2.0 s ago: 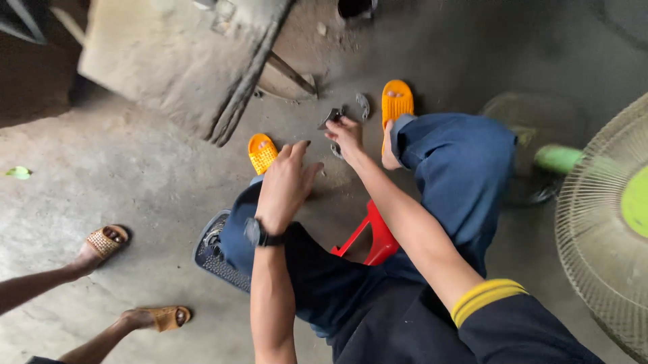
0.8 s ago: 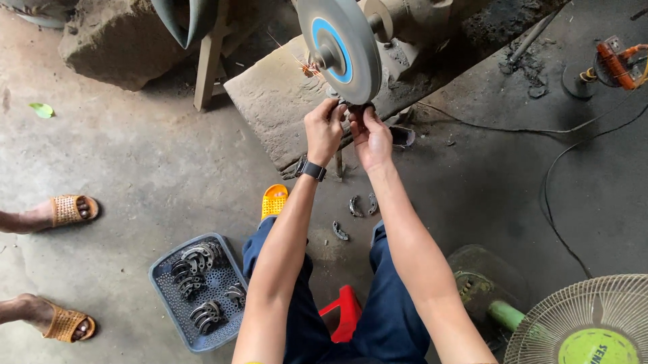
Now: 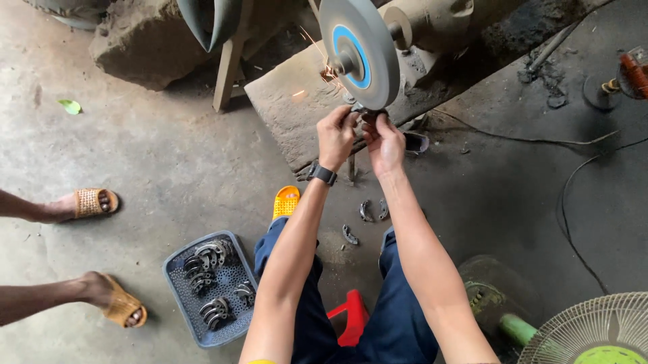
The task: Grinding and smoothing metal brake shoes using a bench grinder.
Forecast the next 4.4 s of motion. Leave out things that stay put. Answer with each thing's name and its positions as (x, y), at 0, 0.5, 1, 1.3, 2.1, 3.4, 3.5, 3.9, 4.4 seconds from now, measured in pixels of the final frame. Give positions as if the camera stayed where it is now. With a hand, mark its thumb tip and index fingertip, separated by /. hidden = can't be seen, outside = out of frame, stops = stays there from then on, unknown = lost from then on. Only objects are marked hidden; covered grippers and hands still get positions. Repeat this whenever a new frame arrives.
curved metal brake shoe: (368, 113) (374, 114) (368, 121) (353, 115) (365, 111) (354, 112) stops
left hand: (354, 110)/(357, 109) (359, 120)/(359, 121) (351, 126)/(353, 120) (336, 125)/(337, 122) (353, 115)/(356, 113) (344, 126)/(347, 124) stops
right hand: (380, 112)/(375, 114) (384, 109)/(383, 112) (376, 113)/(380, 115) (364, 115)/(359, 116) (380, 106)/(373, 108) (368, 106)/(363, 110) stops

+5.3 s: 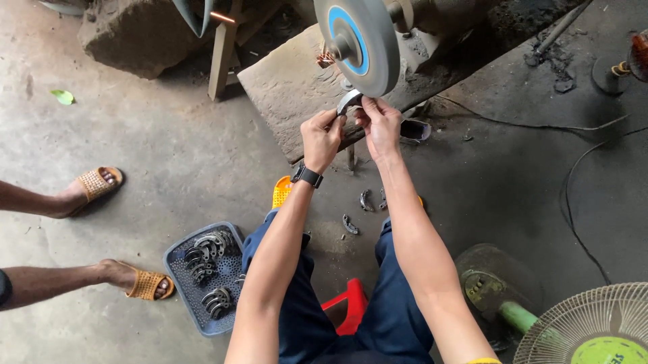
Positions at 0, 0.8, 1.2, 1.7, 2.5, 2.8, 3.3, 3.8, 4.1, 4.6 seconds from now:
curved metal brake shoe: (349, 99) (354, 99) (339, 105) (346, 95) (340, 97) (347, 100) (343, 98) (340, 96) (342, 97) (358, 116)
left hand: (341, 116)/(344, 110) (347, 111)/(349, 109) (325, 124)/(327, 119) (333, 117)/(338, 113) (329, 116)/(330, 109) (335, 120)/(337, 111) (333, 115)/(334, 109) (328, 113)/(330, 111) (332, 110)/(334, 106) (340, 129)/(341, 126)
right hand: (365, 97)/(360, 98) (374, 96)/(369, 97) (350, 105)/(345, 105) (358, 95)/(351, 96) (352, 96)/(347, 99) (360, 101)/(356, 101) (360, 98)/(354, 99) (354, 96)/(348, 98) (360, 97)/(355, 100) (366, 117)/(366, 116)

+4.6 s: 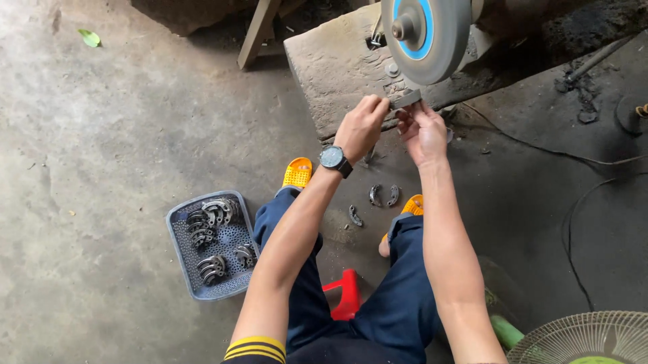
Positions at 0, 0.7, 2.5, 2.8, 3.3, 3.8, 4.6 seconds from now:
curved metal brake shoe: (404, 100) (419, 86) hidden (409, 94) (418, 89) (416, 88) (396, 88)
left hand: (385, 109)/(385, 106) (405, 84)/(410, 84) (385, 117)/(379, 117) (391, 121)/(396, 100) (399, 94)/(404, 90) (401, 88)/(407, 88) (378, 97)/(381, 91)
right hand: (411, 103)/(412, 101) (434, 88)/(429, 90) (319, 102)/(309, 94) (412, 101)/(411, 91) (429, 93)/(424, 94) (431, 89)/(425, 91) (409, 91)/(402, 91)

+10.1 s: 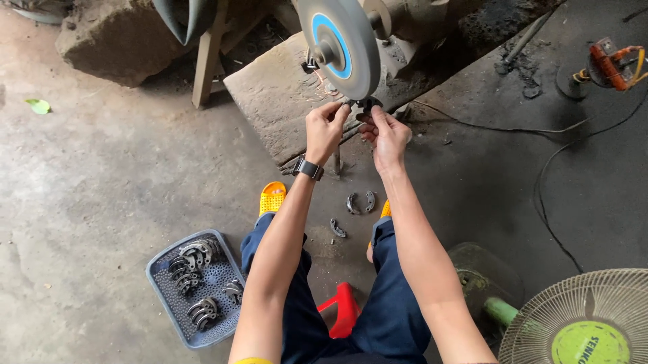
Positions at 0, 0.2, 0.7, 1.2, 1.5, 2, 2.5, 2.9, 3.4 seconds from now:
curved metal brake shoe: (362, 104) (353, 104) (336, 108) (352, 106) (355, 102) (335, 109) (359, 182) (372, 264) (180, 302)
left hand: (344, 107)/(347, 109) (337, 111)/(341, 110) (329, 127)/(333, 127) (329, 115)/(335, 110) (335, 108)/(343, 102) (322, 124)/(323, 119) (355, 210)/(354, 200) (369, 294)/(371, 284) (200, 323)/(192, 322)
right hand: (374, 107)/(368, 113) (366, 104)/(360, 110) (347, 103)/(342, 107) (362, 110)/(358, 111) (367, 103)/(364, 103) (349, 107)/(345, 107) (364, 166)/(360, 170) (377, 245)/(371, 242) (352, 241)/(347, 239)

